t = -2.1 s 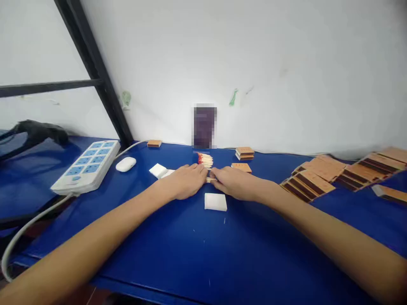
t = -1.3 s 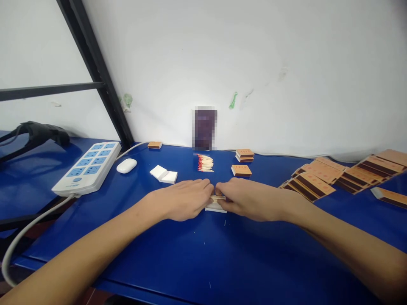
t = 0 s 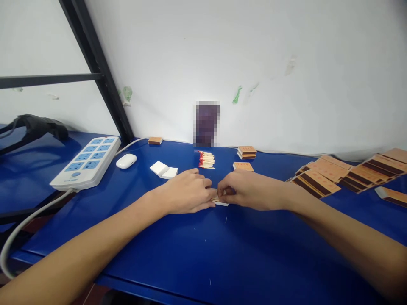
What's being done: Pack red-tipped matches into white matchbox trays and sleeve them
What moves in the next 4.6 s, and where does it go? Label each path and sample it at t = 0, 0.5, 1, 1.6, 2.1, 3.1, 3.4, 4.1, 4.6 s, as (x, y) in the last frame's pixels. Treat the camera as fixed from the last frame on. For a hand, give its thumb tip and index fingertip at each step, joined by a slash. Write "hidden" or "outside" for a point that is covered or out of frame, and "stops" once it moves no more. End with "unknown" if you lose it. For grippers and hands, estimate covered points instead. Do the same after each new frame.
left hand: (214, 204)/(207, 197) (215, 205)/(209, 199) (212, 172)/(207, 181) (200, 174)/(204, 169) (202, 176)/(206, 170) (201, 176)/(205, 172) (200, 176)/(204, 173) (200, 174)/(202, 164) (201, 175)/(200, 166)
right hand: (225, 198)/(228, 205) (224, 188)/(224, 197) (215, 169)/(211, 169) (217, 168)/(212, 168) (215, 171)/(211, 173) (215, 171)/(208, 170) (216, 171)/(207, 170) stops

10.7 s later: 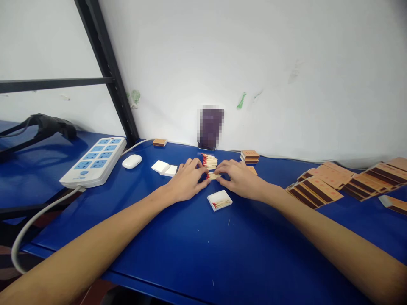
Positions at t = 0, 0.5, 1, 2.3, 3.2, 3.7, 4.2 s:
left hand: (210, 179)/(209, 174) (210, 178)/(208, 173) (210, 177)/(206, 177) (211, 180)/(205, 180) (209, 179)/(207, 177) (209, 179)/(209, 177) (215, 184)/(210, 185)
right hand: (218, 176)/(214, 177) (216, 177)/(213, 181) (216, 177)/(211, 181) (216, 179)/(215, 182) (215, 178)/(216, 179) (215, 178)/(216, 178) (220, 183)/(225, 187)

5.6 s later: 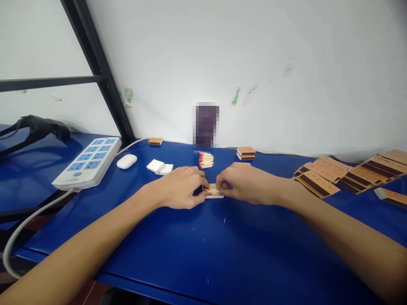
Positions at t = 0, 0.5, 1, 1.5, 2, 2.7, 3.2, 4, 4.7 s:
left hand: (206, 194)/(208, 193) (207, 188)/(208, 192) (207, 187)/(208, 191) (209, 186)/(207, 190) (206, 188)/(207, 190) (208, 184)/(208, 186) (210, 185)/(209, 188) (196, 176)/(203, 169) (197, 175)/(202, 167)
right hand: (226, 190)/(226, 196) (219, 189)/(219, 195) (219, 187)/(218, 194) (216, 186)/(227, 196) (214, 187)/(226, 196) (215, 184)/(225, 192) (212, 185)/(223, 192) (216, 170)/(208, 168) (216, 171)/(207, 167)

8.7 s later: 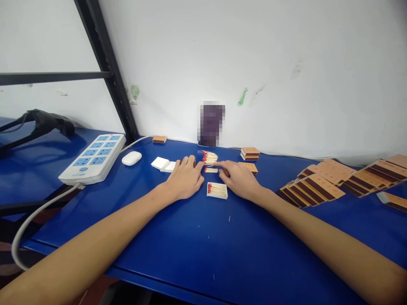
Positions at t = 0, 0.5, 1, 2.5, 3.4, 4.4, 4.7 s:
left hand: (202, 174)/(203, 166) (202, 174)/(205, 167) (203, 173)/(206, 163) (209, 173)/(205, 170) (205, 175)/(209, 172) stops
right hand: (222, 170)/(213, 165) (221, 171)/(211, 168) (221, 170)/(213, 166) (215, 173)/(213, 173) (217, 173)/(218, 176) (218, 173)/(223, 176) (220, 174)/(228, 181)

